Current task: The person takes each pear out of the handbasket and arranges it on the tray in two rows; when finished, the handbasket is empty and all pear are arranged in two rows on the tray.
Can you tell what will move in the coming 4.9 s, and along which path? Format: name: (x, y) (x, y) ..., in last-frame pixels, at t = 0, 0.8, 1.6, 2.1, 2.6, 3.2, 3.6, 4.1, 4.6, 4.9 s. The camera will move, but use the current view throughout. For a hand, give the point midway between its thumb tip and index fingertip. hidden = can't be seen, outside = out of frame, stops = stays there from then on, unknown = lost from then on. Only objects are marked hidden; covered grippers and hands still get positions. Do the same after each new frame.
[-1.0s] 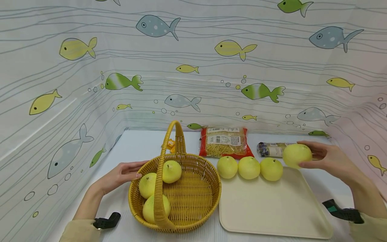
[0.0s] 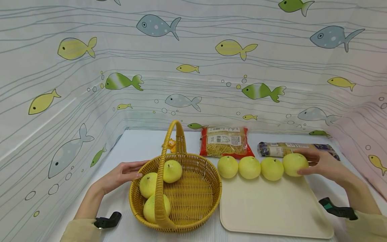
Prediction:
right hand: (292, 161) (292, 166) (293, 165) (293, 160) (295, 148) (290, 143) (281, 143) (265, 149) (237, 155) (216, 160)

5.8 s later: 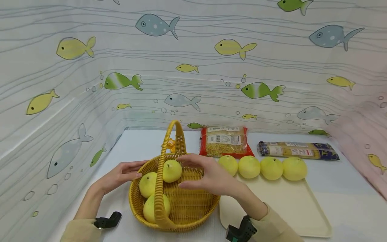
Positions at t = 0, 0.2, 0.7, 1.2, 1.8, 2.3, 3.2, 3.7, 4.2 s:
yellow pear: (157, 208) (157, 208) (157, 208) (157, 208) (157, 208) (159, 208) (162, 209) (163, 209) (165, 209)
right hand: (174, 173) (173, 175) (160, 192) (158, 198) (158, 205) (160, 206) (161, 208) stops

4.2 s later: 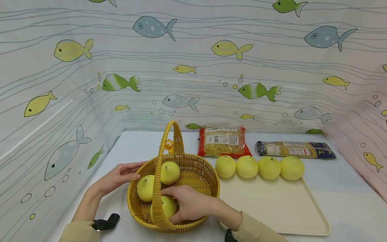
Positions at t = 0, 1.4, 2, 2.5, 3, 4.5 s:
yellow pear: (164, 210) (172, 205) (179, 195) (189, 187) (196, 180) (209, 168)
right hand: (158, 210) (166, 208) (173, 197) (182, 189) (189, 181) (203, 169)

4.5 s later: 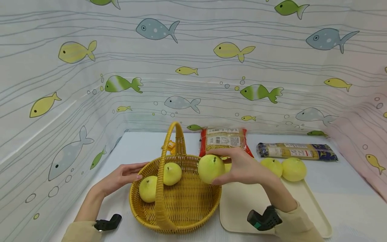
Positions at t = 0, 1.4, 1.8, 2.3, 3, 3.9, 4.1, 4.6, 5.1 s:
yellow pear: (211, 169) (233, 174) (233, 177) (234, 183) (235, 191) (234, 190) (234, 190) (230, 189) (230, 189)
right hand: (205, 169) (229, 175) (229, 178) (229, 184) (230, 193) (231, 189) (232, 189) (229, 188) (228, 188)

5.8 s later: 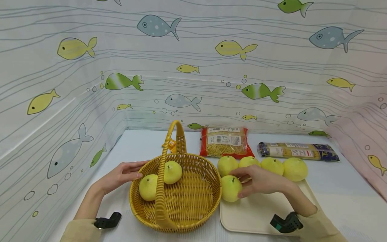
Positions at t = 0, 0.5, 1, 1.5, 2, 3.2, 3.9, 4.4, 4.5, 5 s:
right hand: (230, 185) (232, 182) (229, 174) (229, 170) (222, 161) (172, 169) (175, 172) (174, 174) stops

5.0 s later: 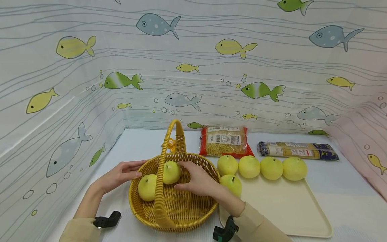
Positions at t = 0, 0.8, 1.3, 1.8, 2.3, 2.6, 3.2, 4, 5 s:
yellow pear: (171, 172) (171, 174) (172, 176) (172, 179) (173, 184) (174, 188) (175, 193) (179, 193) (184, 185)
right hand: (172, 176) (170, 177) (170, 177) (171, 178) (169, 183) (167, 188) (167, 194) (171, 195) (176, 185)

